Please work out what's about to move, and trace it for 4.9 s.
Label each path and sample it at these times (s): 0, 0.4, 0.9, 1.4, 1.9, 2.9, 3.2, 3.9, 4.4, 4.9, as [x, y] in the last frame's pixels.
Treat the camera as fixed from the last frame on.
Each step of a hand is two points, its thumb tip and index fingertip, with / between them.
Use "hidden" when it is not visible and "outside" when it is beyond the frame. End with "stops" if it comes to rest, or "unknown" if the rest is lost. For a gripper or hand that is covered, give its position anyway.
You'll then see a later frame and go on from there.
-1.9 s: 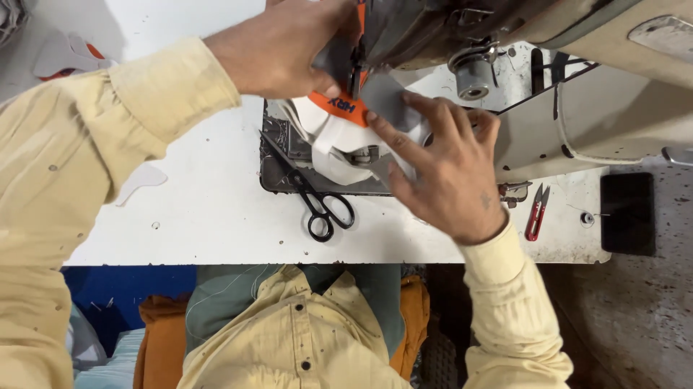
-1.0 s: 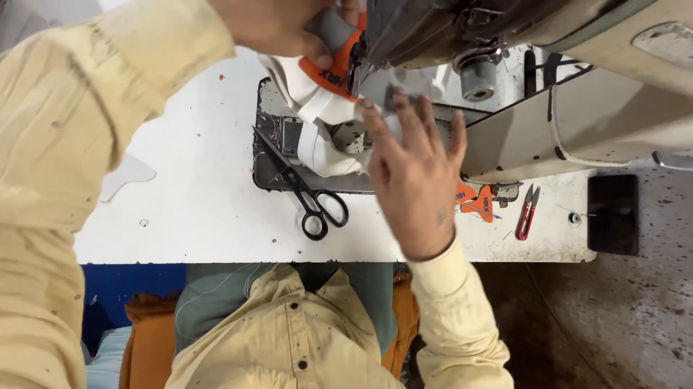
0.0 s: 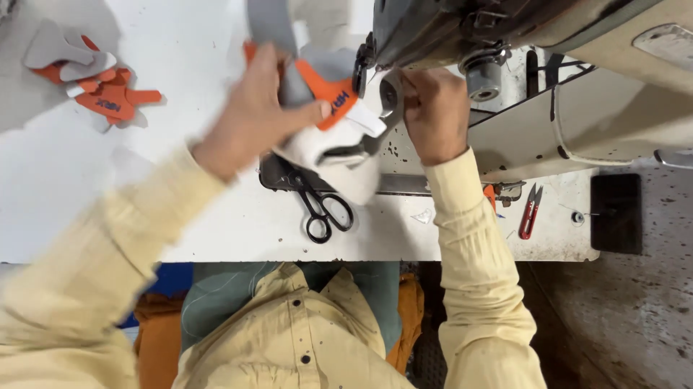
black scissors: [309, 197] [309, 197] [309, 197] [309, 197] [309, 245] [277, 162] [275, 157] [282, 185] [297, 208] [297, 208]
grey and white shoe upper with orange patch: [271, 27] [271, 27] [271, 27] [271, 27] [271, 27] [233, 75] [227, 72] [176, 68] hidden hidden
left hand: [329, 110]/[302, 72] [341, 129]/[307, 111] [341, 116]/[306, 106] [343, 112]/[305, 108] [334, 118]/[302, 110] [236, 113]/[209, 85] [236, 115]/[206, 94] [173, 97]/[139, 72] [317, 107]/[322, 101] [343, 99]/[331, 65]
right hand: [418, 88]/[404, 71] [405, 67]/[393, 50] [372, 51]/[366, 37] [370, 193]/[367, 181] [316, 242]/[316, 215] [279, 179]/[295, 160] [277, 170]/[290, 154] [279, 205]/[288, 193] [370, 183]/[382, 156] [365, 180]/[357, 150]

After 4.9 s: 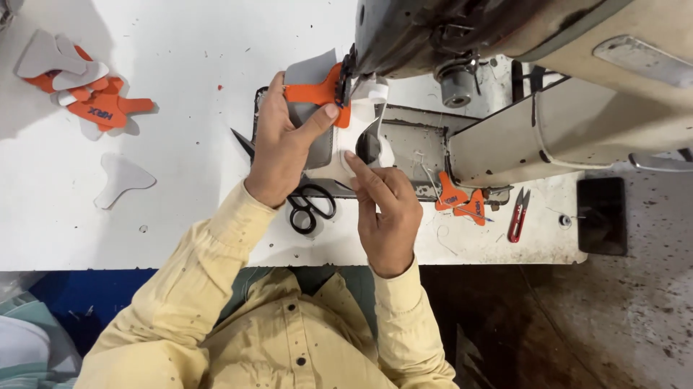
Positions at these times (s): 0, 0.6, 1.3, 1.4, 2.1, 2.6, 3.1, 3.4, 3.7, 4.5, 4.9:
grey and white shoe upper with orange patch: [334, 117] [338, 113] [337, 116] [337, 117] [333, 114] [330, 119] [341, 119] [341, 106] [349, 86] [370, 84] [370, 84]
left hand: [337, 105]/[326, 73] [335, 82]/[311, 72] [279, 98]/[257, 68] [282, 95]/[264, 61] [297, 136]/[307, 115] [323, 168]/[318, 128] [346, 166]/[341, 125] [337, 149]/[338, 110] [324, 121]/[333, 97] [300, 112]/[302, 72] outside
right hand: [359, 184]/[351, 154] [384, 149]/[375, 116] [384, 152]/[375, 120] [386, 152]/[376, 120] [363, 154]/[353, 126] [385, 121]/[361, 112] [393, 98]/[371, 90] [397, 102]/[373, 87] [396, 114]/[377, 98] [580, 163]/[646, 152] [451, 237]/[453, 217]

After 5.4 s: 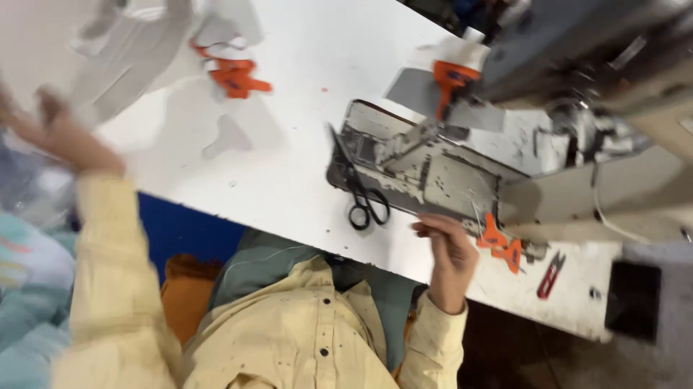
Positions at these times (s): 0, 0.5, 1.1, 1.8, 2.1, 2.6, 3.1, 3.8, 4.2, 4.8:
grey and white shoe upper: [108, 54] [378, 173] [391, 153] [389, 151] [389, 151] [383, 148] [371, 157] [375, 153] [382, 153] [393, 144]
orange HRX patch: [236, 82] [236, 82] [236, 82] [236, 82] [236, 82] [236, 82] [236, 82] [227, 94] [322, 186] [392, 182]
left hand: [56, 95]/[14, 85] [324, 144]/[317, 118] [407, 185]/[395, 151] [407, 194]/[393, 163] [396, 190]/[395, 159] [394, 183]/[387, 159] [254, 100]/[239, 85] [229, 107]/[220, 95] [320, 184]/[317, 169] [388, 183]/[379, 172]
right hand: [434, 231]/[426, 221] [402, 229]/[428, 203] [436, 214]/[424, 189] [422, 205]/[415, 190] [427, 201]/[416, 189] [483, 213]/[418, 186] [405, 199]/[408, 189] [412, 194]/[413, 186] [417, 192]/[419, 183] [414, 193]/[416, 180]

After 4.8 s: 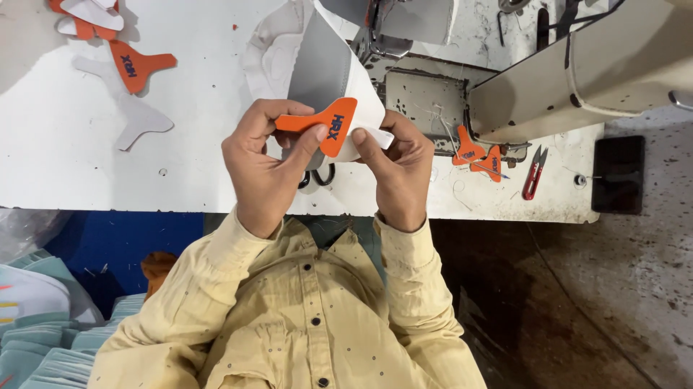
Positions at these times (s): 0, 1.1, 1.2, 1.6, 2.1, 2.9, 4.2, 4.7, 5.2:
grey and white shoe upper: [319, 78] [293, 85] [283, 86] [258, 88] [358, 177] [360, 58] [370, 39] outside outside
orange HRX patch: [327, 125] [326, 127] [319, 127] [281, 132] [342, 194] [358, 57] [361, 16] outside outside
left hand: [322, 128]/[308, 116] [315, 159]/[283, 103] [320, 160]/[301, 116] [289, 130]/[270, 121] [348, 213]/[352, 161] [351, 75]/outside [349, 24]/outside unknown
right hand: [359, 132]/[360, 116] [350, 130]/[355, 114] [344, 131]/[350, 113] [327, 143]/[326, 124] [394, 215]/[359, 183] [416, 100]/[372, 40] [421, 102]/[395, 49] [376, 90]/[380, 21] [402, 73]/[386, 14]

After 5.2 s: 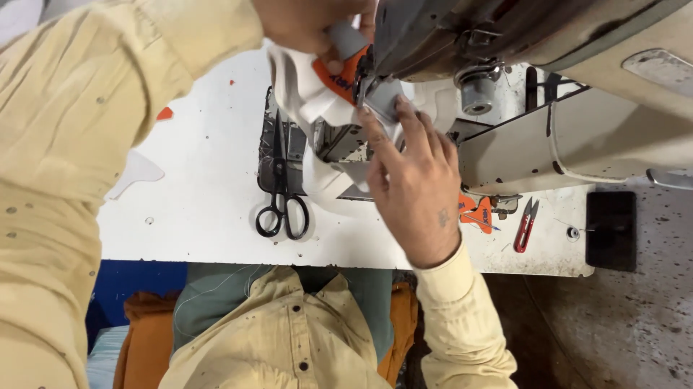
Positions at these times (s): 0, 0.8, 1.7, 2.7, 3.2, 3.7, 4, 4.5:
black scissors: [279, 184] [279, 184] [279, 184] [285, 200] [286, 150] [273, 201] [278, 204] [278, 204]
grey and white shoe upper with orange patch: [345, 82] [345, 82] [345, 82] [264, 89] [237, 75] hidden hidden hidden
grey and white shoe upper: [352, 97] [327, 113] [338, 121] [331, 120] [331, 120] [331, 120] [327, 115] [327, 105]
orange HRX patch: [341, 76] [327, 93] [325, 108] [326, 105] [326, 105] [326, 105] [322, 101] [323, 76]
right hand: [385, 154]/[367, 107] [413, 147]/[376, 109] [364, 58]/[360, 40] [291, 228]/[300, 205] [273, 185]/[291, 171] [281, 214]/[288, 190] [341, 182]/[347, 149] [349, 162]/[349, 131]

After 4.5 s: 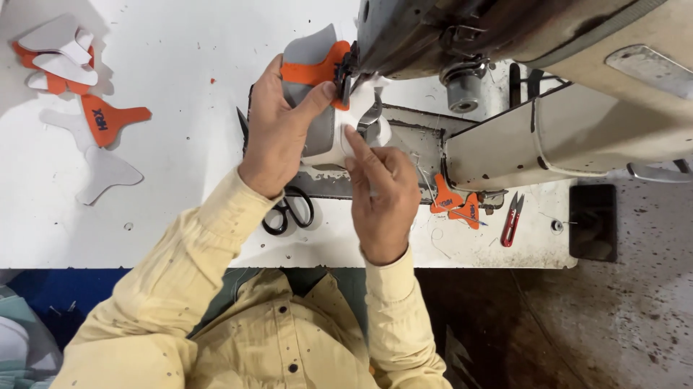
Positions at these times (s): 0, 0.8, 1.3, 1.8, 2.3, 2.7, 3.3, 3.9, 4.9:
grey and white shoe upper: [327, 103] [330, 110] [330, 123] [335, 122] [337, 98] [353, 78] [354, 72] stops
grey and white shoe upper: hidden hidden hidden hidden hidden hidden hidden outside [307, 177]
orange HRX patch: [323, 72] [321, 71] [324, 119] [338, 121] [337, 96] [344, 75] [353, 69] stops
left hand: [336, 89]/[332, 59] [275, 75]/[259, 49] [308, 160]/[308, 128] [342, 172]/[337, 139] [332, 142]/[329, 112] [317, 119]/[320, 98] [264, 109]/[242, 61] outside [346, 213]/[325, 170]
right hand: [350, 161]/[350, 130] [377, 152]/[366, 115] [382, 149]/[361, 128] [393, 116]/[371, 99] [389, 103]/[380, 92] [440, 141]/[435, 126] [568, 216]/[618, 190] [379, 230]/[366, 222] [375, 217]/[364, 200]

